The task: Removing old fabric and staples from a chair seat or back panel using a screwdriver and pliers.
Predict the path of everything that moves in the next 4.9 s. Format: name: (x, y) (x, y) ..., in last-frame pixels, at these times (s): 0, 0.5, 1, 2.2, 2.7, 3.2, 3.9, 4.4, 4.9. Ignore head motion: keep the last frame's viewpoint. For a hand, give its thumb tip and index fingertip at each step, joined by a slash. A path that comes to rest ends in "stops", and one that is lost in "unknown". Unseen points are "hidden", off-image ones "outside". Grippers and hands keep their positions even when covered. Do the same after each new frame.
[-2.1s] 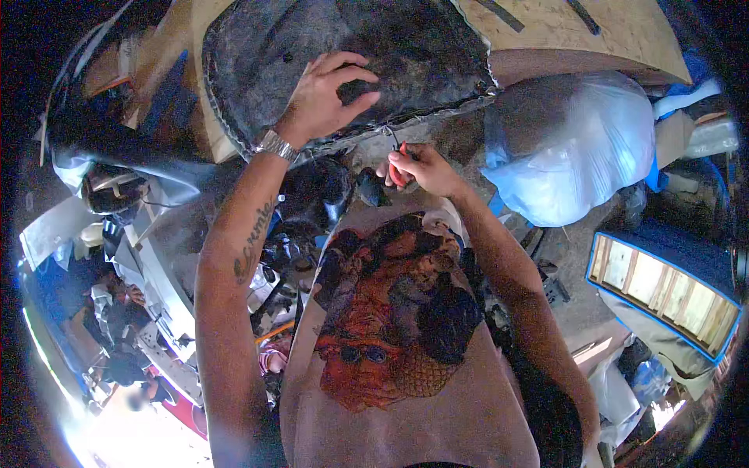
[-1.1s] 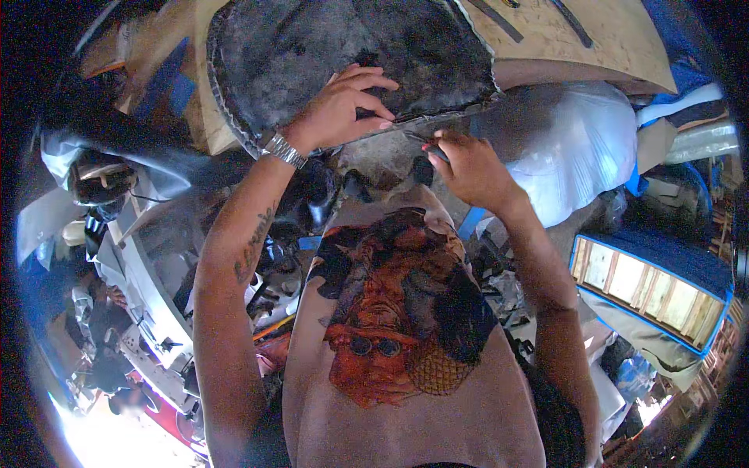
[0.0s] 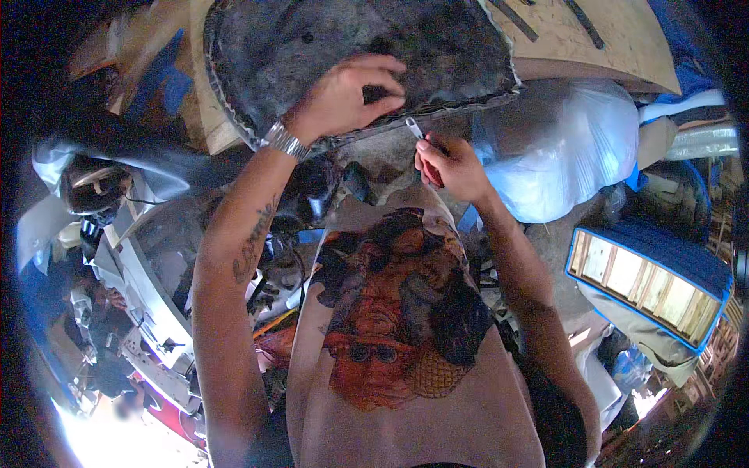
black upholstered chair seat: (357, 56) (368, 55) (371, 56) (361, 24) (370, 22) (364, 37) (369, 44) stops
red-handled pliers: (424, 150) (446, 101) (443, 77) (467, 136) (539, 127) (549, 112) (541, 117) (543, 70) (545, 114)
left hand: (398, 102)/(398, 90) (392, 50)/(385, 13) (381, 57)/(384, 18) (394, 49)/(389, 28) (456, 92)/(455, 87) (437, 136)/(433, 125) (451, 137)/(446, 111) (474, 137)/(469, 106) (436, 130)/(429, 132)
right hand: (418, 146)/(424, 165) (446, 119)/(439, 144) (432, 132)/(425, 138) (444, 150)/(450, 148) (504, 136)/(505, 131) (502, 124)/(499, 124) (499, 101)/(492, 121) (499, 78)/(507, 87) (512, 122)/(512, 121)

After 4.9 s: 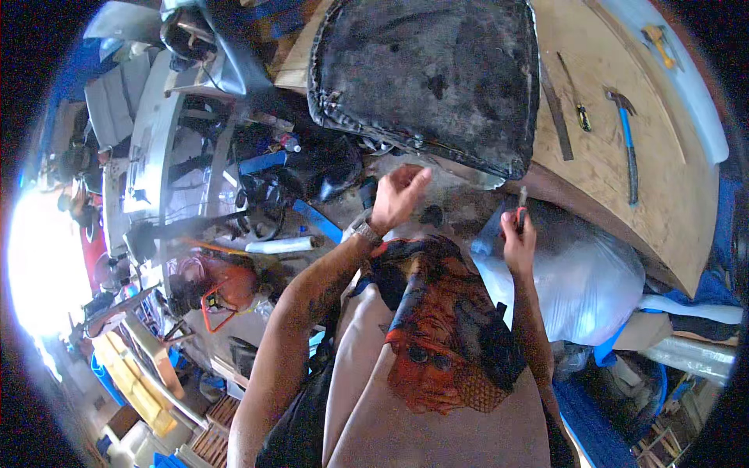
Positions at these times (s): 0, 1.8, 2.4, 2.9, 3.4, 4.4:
black upholstered chair seat: (427, 82) (441, 67) (453, 45) (448, 52) (453, 57) (447, 78)
red-handled pliers: (521, 211) (571, 179) (585, 126) (597, 131) stops
yellow and black screwdriver: (575, 96) (575, 96) (575, 96) (545, 145) (542, 131) (498, 152)
left hand: (430, 176)/(428, 177) (341, 117)/(363, 125) (384, 144)/(386, 160) (464, 154)/(467, 143) (460, 146)/(457, 139) (488, 87)/(477, 46)
right hand: (503, 214)/(505, 216) (555, 173)/(569, 178) (590, 123)/(589, 116) (558, 157)/(557, 146) (563, 136)/(559, 127) (500, 161)/(507, 158)

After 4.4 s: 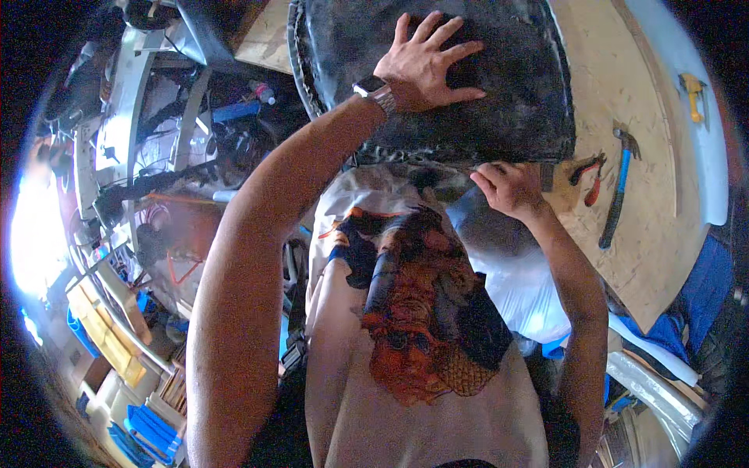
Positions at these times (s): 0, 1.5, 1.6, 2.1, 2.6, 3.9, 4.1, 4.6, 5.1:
black upholstered chair seat: (433, 73) hidden (422, 84) (419, 85) (412, 80) (418, 87) (412, 87) (419, 72) (415, 75)
yellow and black screwdriver: (470, 171) (466, 169) (450, 169) (436, 181) (427, 175) (395, 179) (386, 176) (385, 184) (376, 176)
right hand: (472, 177)/(480, 174) (479, 180)/(485, 172) (466, 179)/(473, 174) (443, 187)/(457, 190) (435, 186)/(456, 190) (396, 182)/(409, 187) (395, 183)/(413, 195) (391, 196)/(412, 213) (375, 182)/(387, 180)

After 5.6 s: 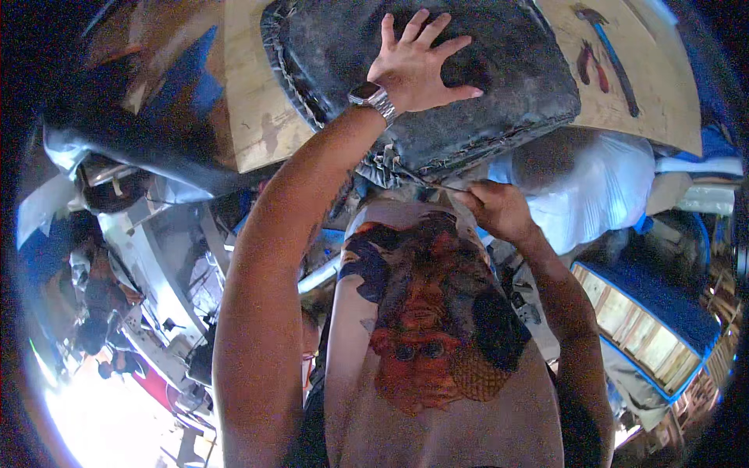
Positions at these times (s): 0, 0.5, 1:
yellow and black screwdriver: (454, 190) (483, 173) (514, 156)
left hand: (472, 93)/(464, 41) outside (314, 49)/(278, 42)
right hand: (459, 199)/(472, 200) (453, 263)/(466, 264) (483, 166)/(486, 177)

